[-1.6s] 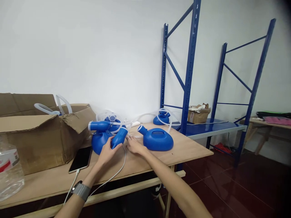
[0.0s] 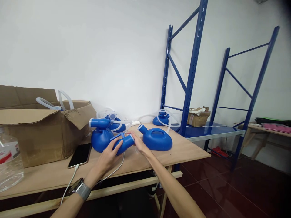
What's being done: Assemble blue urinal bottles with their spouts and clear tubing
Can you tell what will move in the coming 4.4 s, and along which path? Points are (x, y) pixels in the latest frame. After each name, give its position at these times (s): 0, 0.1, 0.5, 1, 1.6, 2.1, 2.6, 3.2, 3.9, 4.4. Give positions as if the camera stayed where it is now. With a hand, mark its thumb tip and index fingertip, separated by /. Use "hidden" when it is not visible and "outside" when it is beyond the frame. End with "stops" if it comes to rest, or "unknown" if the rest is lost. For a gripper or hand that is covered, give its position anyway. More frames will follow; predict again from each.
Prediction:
left hand: (120, 151)/(123, 141) (120, 151)/(123, 141) (120, 151)/(125, 142) (117, 150)/(128, 145) (120, 151)/(126, 141) (120, 150)/(125, 141) (117, 150)/(126, 142) (118, 152)/(130, 144) (118, 152)/(129, 145) (119, 153)/(129, 147)

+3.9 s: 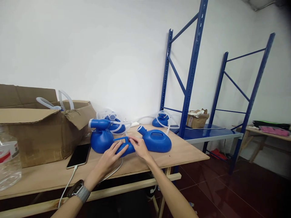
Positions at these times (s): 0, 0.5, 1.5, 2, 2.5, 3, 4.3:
left hand: (117, 152)/(128, 145) (118, 154)/(129, 148) (118, 153)/(128, 147) (117, 151)/(128, 145) (117, 152)/(129, 146) (118, 153)/(129, 147) (122, 151)/(118, 134)
right hand: (130, 139)/(126, 136) (129, 141)/(126, 137) (129, 143)/(123, 137) (130, 138)/(124, 135) (131, 138)/(125, 136) (129, 143)/(125, 139) (131, 146)/(131, 133)

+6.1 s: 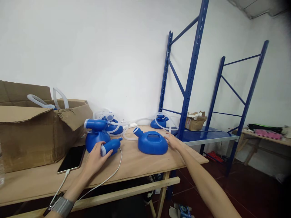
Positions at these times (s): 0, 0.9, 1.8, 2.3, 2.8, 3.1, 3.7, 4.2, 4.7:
blue urinal bottle: (152, 143) (151, 144) (149, 144) (157, 144) (161, 144) (155, 148) (152, 150) (155, 151) (156, 151)
blue spout with handle and cap: (111, 147) (107, 144) (106, 148) (111, 149) (116, 148) (117, 148) (124, 147) (127, 147) (139, 146)
clear corrugated tubing: (152, 118) (133, 129) (132, 120) (130, 121) (135, 121) (127, 121) (115, 126) (116, 125) (119, 122)
left hand: (111, 149)/(106, 144) (107, 148)/(99, 141) (111, 150)/(107, 143) (112, 150)/(107, 145) (113, 149)/(107, 145) (114, 149)/(108, 145) (119, 147)/(113, 142) (122, 147)/(120, 143) (135, 142)/(132, 132)
right hand: (163, 138)/(163, 137) (130, 133)/(128, 132) (134, 128)/(126, 121) (137, 134)/(137, 132) (145, 136)/(141, 131) (137, 139)/(133, 136) (133, 143)/(126, 137) (135, 142)/(130, 137) (137, 145)/(133, 133)

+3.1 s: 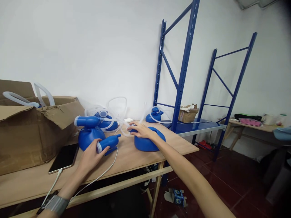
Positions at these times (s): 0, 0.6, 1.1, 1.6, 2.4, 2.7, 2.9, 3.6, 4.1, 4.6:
blue urinal bottle: (148, 140) (145, 143) (148, 143) (147, 144) (148, 144) (150, 144) (148, 147) stops
blue spout with handle and cap: (108, 144) (116, 142) (119, 142) (130, 140) (126, 143) (133, 144) stops
clear corrugated tubing: (120, 116) (107, 122) (108, 120) (112, 117) (109, 122) (111, 120) (111, 120) (109, 120) stops
left hand: (108, 145)/(102, 141) (113, 142)/(108, 138) (117, 142)/(115, 139) (130, 136)/(126, 127) (131, 136)/(131, 127) (130, 134)/(129, 127) (132, 133)/(133, 124) (133, 130)/(132, 131) stops
right hand: (131, 133)/(127, 131) (127, 138)/(121, 133) (130, 136)/(124, 132) (131, 140)/(127, 128) (132, 141)/(127, 124) (138, 132)/(134, 127) (138, 133)/(136, 134) (134, 132)/(136, 134) (135, 133)/(139, 136) (134, 133)/(140, 135)

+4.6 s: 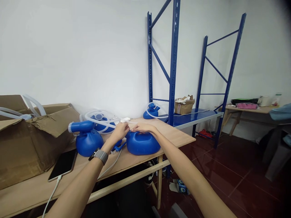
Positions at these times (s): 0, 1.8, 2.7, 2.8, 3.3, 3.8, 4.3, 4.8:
blue urinal bottle: (143, 143) hidden (159, 128) stops
blue spout with handle and cap: (117, 145) (117, 145) (111, 141) (109, 142) (106, 142) (109, 143) (113, 149) (112, 149)
clear corrugated tubing: (103, 123) (102, 122) (123, 121) (123, 122) (127, 122) (131, 123) (135, 122) (136, 121)
left hand: (128, 128)/(127, 131) (126, 130)/(125, 126) (113, 143)/(113, 136) (111, 142)/(110, 136) (108, 142)/(107, 139) (109, 143)/(109, 142) (112, 147)/(114, 144) (106, 148)/(111, 145)

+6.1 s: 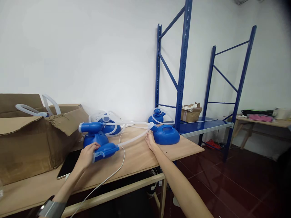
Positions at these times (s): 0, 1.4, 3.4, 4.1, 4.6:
blue spout with handle and cap: (106, 151) (116, 162) hidden (114, 166) (114, 163)
clear corrugated tubing: (141, 133) (147, 135) stops
left hand: (96, 145)/(99, 148) (106, 158)/(110, 157) unknown
right hand: (145, 132)/(143, 129) (133, 145)/(130, 147) (127, 150)/(127, 139) (125, 156)/(126, 154) (127, 150)/(125, 150)

